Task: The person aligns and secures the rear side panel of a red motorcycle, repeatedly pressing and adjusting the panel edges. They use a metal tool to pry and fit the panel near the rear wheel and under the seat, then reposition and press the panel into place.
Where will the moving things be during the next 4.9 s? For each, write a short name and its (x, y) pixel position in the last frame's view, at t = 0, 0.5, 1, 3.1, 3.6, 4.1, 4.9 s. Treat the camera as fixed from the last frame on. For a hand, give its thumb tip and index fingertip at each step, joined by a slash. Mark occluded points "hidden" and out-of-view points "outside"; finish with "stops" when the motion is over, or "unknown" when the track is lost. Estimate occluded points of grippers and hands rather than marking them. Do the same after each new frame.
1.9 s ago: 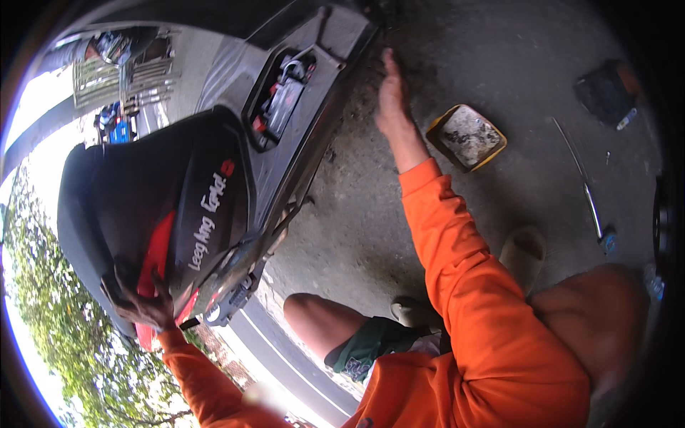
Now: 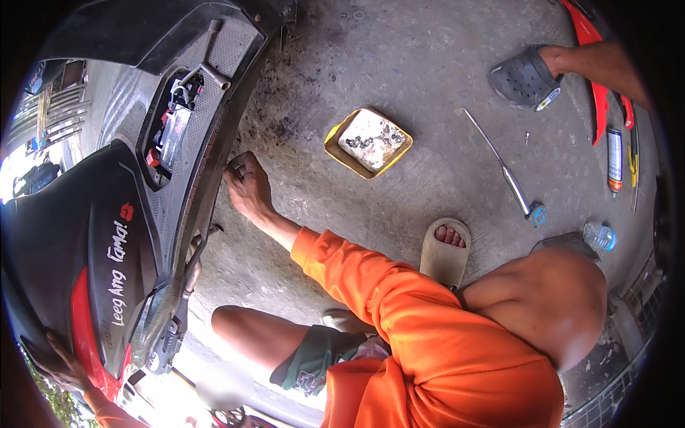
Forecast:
thin metal screwdriver bit: (236, 170) (236, 172) (238, 177) (248, 163) (252, 154) (274, 121) (302, 20)
right hand: (226, 167)/(232, 167) (226, 169)/(234, 169) (228, 172)/(235, 172) (237, 160)/(243, 161) (241, 153)/(247, 153) (265, 116)/(268, 118) (303, 34)/(305, 33)

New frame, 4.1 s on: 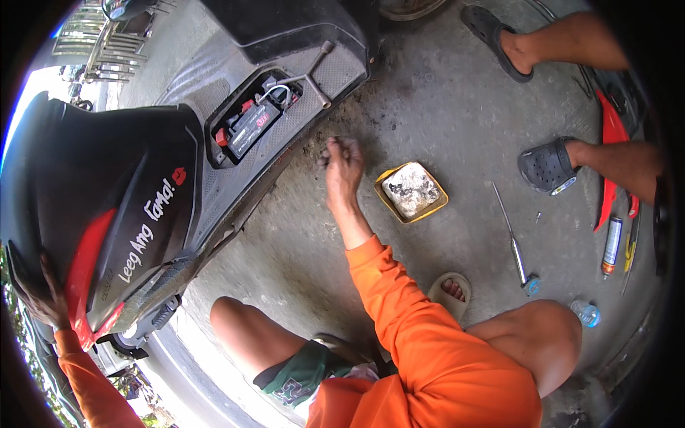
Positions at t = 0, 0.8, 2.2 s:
thin metal screwdriver bit: (336, 148) (391, 71) hidden
right hand: (330, 141)/(331, 143) (391, 84)/(389, 82) (347, 83)/(332, 85)

